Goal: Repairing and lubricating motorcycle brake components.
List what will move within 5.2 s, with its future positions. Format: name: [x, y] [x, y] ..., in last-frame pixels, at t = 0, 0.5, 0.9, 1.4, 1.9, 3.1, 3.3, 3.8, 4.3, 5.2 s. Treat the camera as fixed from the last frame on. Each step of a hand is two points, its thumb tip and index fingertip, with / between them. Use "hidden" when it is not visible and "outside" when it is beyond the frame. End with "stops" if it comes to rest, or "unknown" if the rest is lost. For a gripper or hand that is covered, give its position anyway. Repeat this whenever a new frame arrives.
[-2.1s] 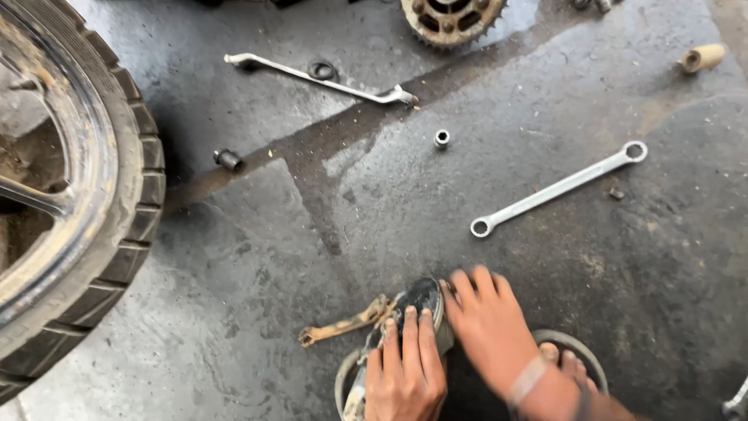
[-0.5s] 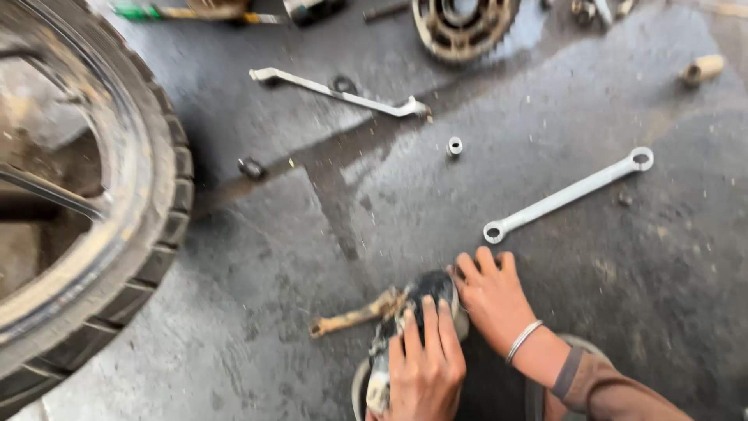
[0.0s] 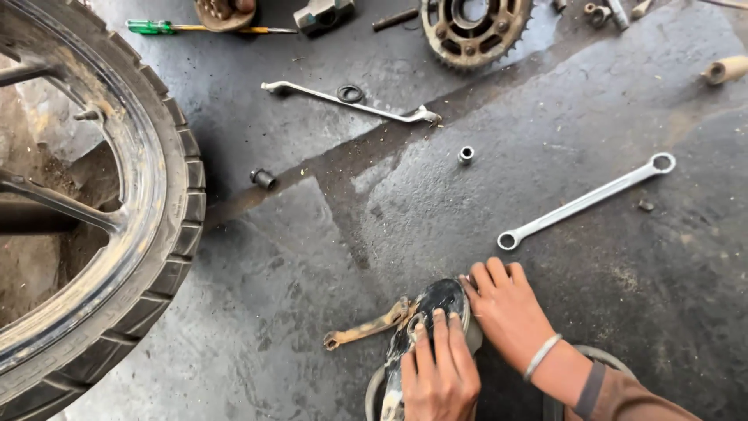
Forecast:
drum brake panel with shoes and lever arm: [431, 329] [429, 327] [442, 321] [447, 317] [438, 317] [433, 319] [426, 318] [432, 324] stops
pink folded sandpaper: hidden hidden hidden hidden [490, 291] [490, 270] [489, 292] [482, 274] [483, 295] [490, 316]
left hand: [454, 335]/[447, 315] [455, 339]/[445, 313] [467, 346]/[450, 311] [471, 346]/[444, 308] [464, 348]/[436, 306] [462, 345]/[436, 304] [462, 336]/[432, 303] [461, 347]/[433, 303] stops
right hand: [474, 299]/[468, 277] [469, 299]/[465, 288] [488, 311]/[477, 277] [497, 322]/[475, 280] [492, 314]/[480, 286] [476, 296]/[467, 276] [467, 315]/[464, 295] [470, 292]/[464, 281] [491, 301]/[471, 292] [491, 327]/[470, 308]

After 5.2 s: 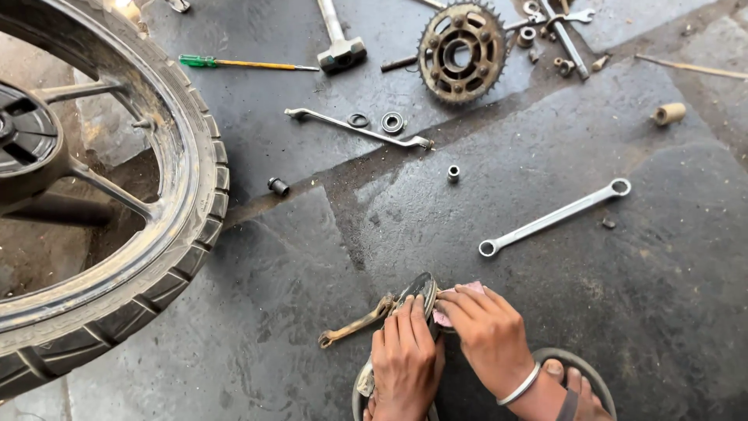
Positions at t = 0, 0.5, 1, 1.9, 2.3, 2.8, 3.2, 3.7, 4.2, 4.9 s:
drum brake panel with shoes and lever arm: [410, 319] [412, 314] [417, 307] [433, 283] [425, 308] [428, 331] [427, 334] [415, 335] [400, 327] [395, 330]
pink folded sandpaper: [459, 303] [472, 292] [471, 292] [480, 254] [477, 302] [475, 304] [472, 304] [467, 316] [458, 309] [464, 310]
left hand: [436, 336]/[414, 297] [441, 336]/[416, 293] [437, 335]/[417, 295] [446, 301]/[421, 267] [469, 318]/[438, 279] [441, 342]/[409, 311] [444, 348]/[412, 314] [435, 355]/[401, 315] [423, 354]/[397, 316] [419, 352]/[395, 319]
right hand: [460, 313]/[442, 296] [459, 309]/[445, 280] [472, 309]/[453, 279] [471, 274]/[460, 254] [475, 333]/[465, 303] [458, 337]/[445, 306] [455, 327]/[448, 297] [448, 341]/[438, 314] [450, 332]/[435, 296] [445, 338]/[433, 299]

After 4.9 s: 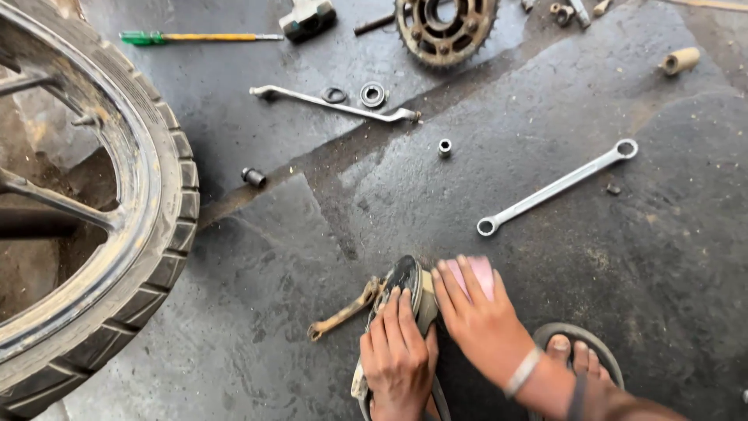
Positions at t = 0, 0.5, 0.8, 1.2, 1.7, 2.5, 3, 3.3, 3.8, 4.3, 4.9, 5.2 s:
pink folded sandpaper: [470, 278] [456, 269] [455, 265] [460, 272] [462, 274] [449, 276] [460, 299] [459, 278] [444, 280] [456, 285] [450, 277] [451, 281]
left hand: [426, 323]/[401, 293] [421, 325]/[399, 295] [415, 325]/[397, 296] [413, 320]/[397, 297] [414, 318]/[397, 294] [415, 318]/[398, 296] [423, 320]/[400, 298] [423, 337]/[400, 308] [425, 339]/[402, 319] [413, 325]/[386, 295] stops
right hand: [451, 308]/[437, 269] [448, 301]/[428, 263] [448, 300]/[430, 261] [449, 305]/[432, 267] [450, 308]/[428, 266] [454, 315]/[427, 275] [456, 330]/[437, 287] [474, 308]/[440, 273] [460, 305]/[431, 274] [453, 309]/[437, 275] [442, 301]/[425, 262] [445, 303]/[427, 265]

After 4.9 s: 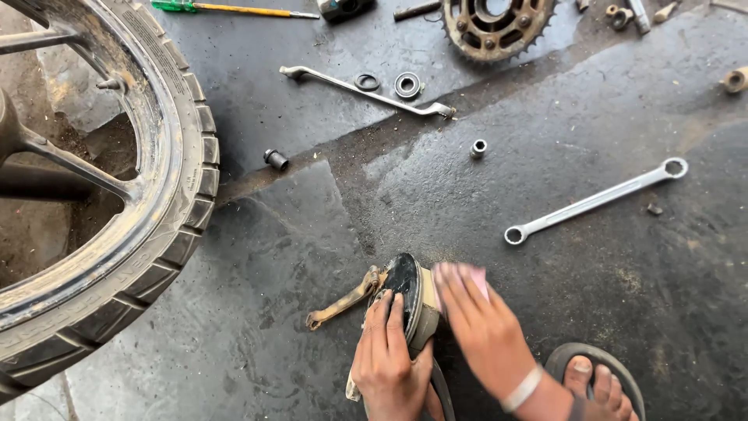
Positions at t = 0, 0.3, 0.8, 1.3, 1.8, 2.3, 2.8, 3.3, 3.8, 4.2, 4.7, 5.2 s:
drum brake panel with shoes and lever arm: [402, 304] [404, 302] [405, 298] [408, 298] [407, 298] [407, 305] [406, 307] [407, 315] [407, 323] [409, 327] [409, 333] [411, 325]
pink folded sandpaper: [466, 285] [466, 291] [466, 292] [468, 275] [478, 275] [480, 279] [477, 280] [463, 280] [456, 284] [463, 285] [473, 300] [481, 328]
left hand: [422, 332]/[395, 296] [421, 331]/[395, 295] [431, 320]/[402, 279] [434, 327]/[403, 279] [435, 330]/[407, 284] [428, 334]/[410, 291] [427, 330]/[411, 292] [432, 350]/[410, 312] [432, 358]/[407, 325] [419, 363]/[408, 341] [428, 360]/[410, 351] [440, 366]/[415, 347]
right hand: [456, 310]/[441, 268] [459, 313]/[443, 271] [458, 319]/[444, 278] [465, 304]/[446, 264] [465, 305]/[446, 262] [467, 313]/[447, 266] [466, 313]/[446, 271] [471, 309]/[443, 275] [467, 312]/[443, 280] [476, 311]/[446, 283] [484, 327]/[455, 294] [482, 352]/[461, 320]

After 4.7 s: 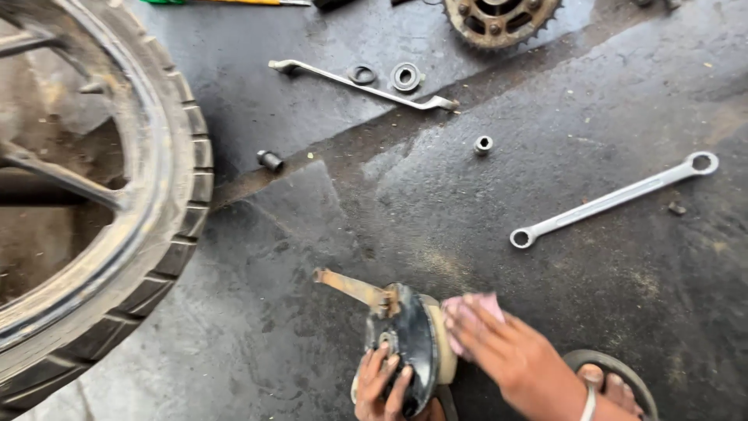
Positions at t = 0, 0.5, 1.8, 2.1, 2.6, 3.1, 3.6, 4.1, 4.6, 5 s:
drum brake panel with shoes and lever arm: [407, 347] [408, 341] [408, 342] [409, 331] [440, 353] [431, 350] [426, 349] [426, 347] [425, 351] [421, 353]
pink folded sandpaper: [471, 319] [479, 350] [497, 290] [507, 297] [519, 348] [508, 332] [512, 349] [525, 344] [511, 363] [506, 373]
left hand: [427, 374]/[407, 367] [438, 382]/[412, 365] [437, 381]/[411, 362] [433, 376]/[428, 347] [430, 386]/[443, 369] [451, 403]/[429, 368] [432, 385]/[410, 359] [433, 385]/[407, 360] [448, 394]/[414, 363] [446, 396]/[412, 367]
right hand: [483, 348]/[452, 313] [480, 374]/[458, 341] [495, 310]/[486, 288] [490, 317]/[481, 288] [511, 357]/[503, 350] [511, 335]/[494, 331] [480, 352]/[485, 345] [496, 349]/[499, 336] [491, 371]/[492, 362] [485, 383]/[486, 369]

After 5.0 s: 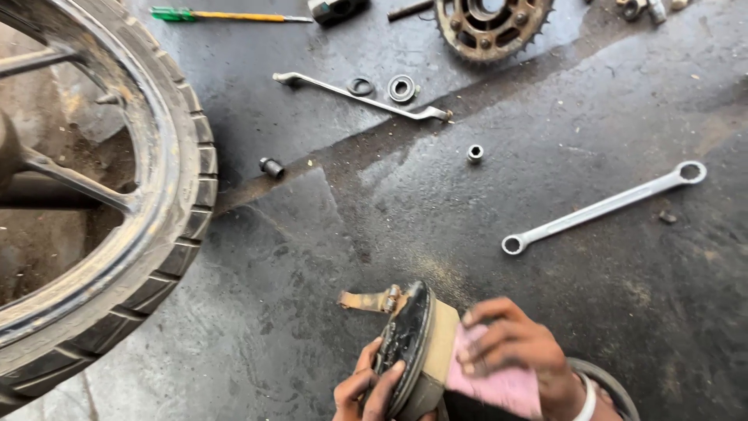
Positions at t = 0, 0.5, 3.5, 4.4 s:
drum brake panel with shoes and lever arm: [414, 349] [422, 350] [392, 286] [448, 319]
pink folded sandpaper: [494, 372] [507, 363] [631, 301] [596, 299]
left hand: [437, 392]/[403, 361] [433, 389]/[405, 361] [367, 301]/[356, 300] [417, 339]/[446, 319]
right hand: [472, 381]/[474, 367] [481, 372]/[485, 362] [647, 325]/[640, 300] [578, 319]/[557, 299]

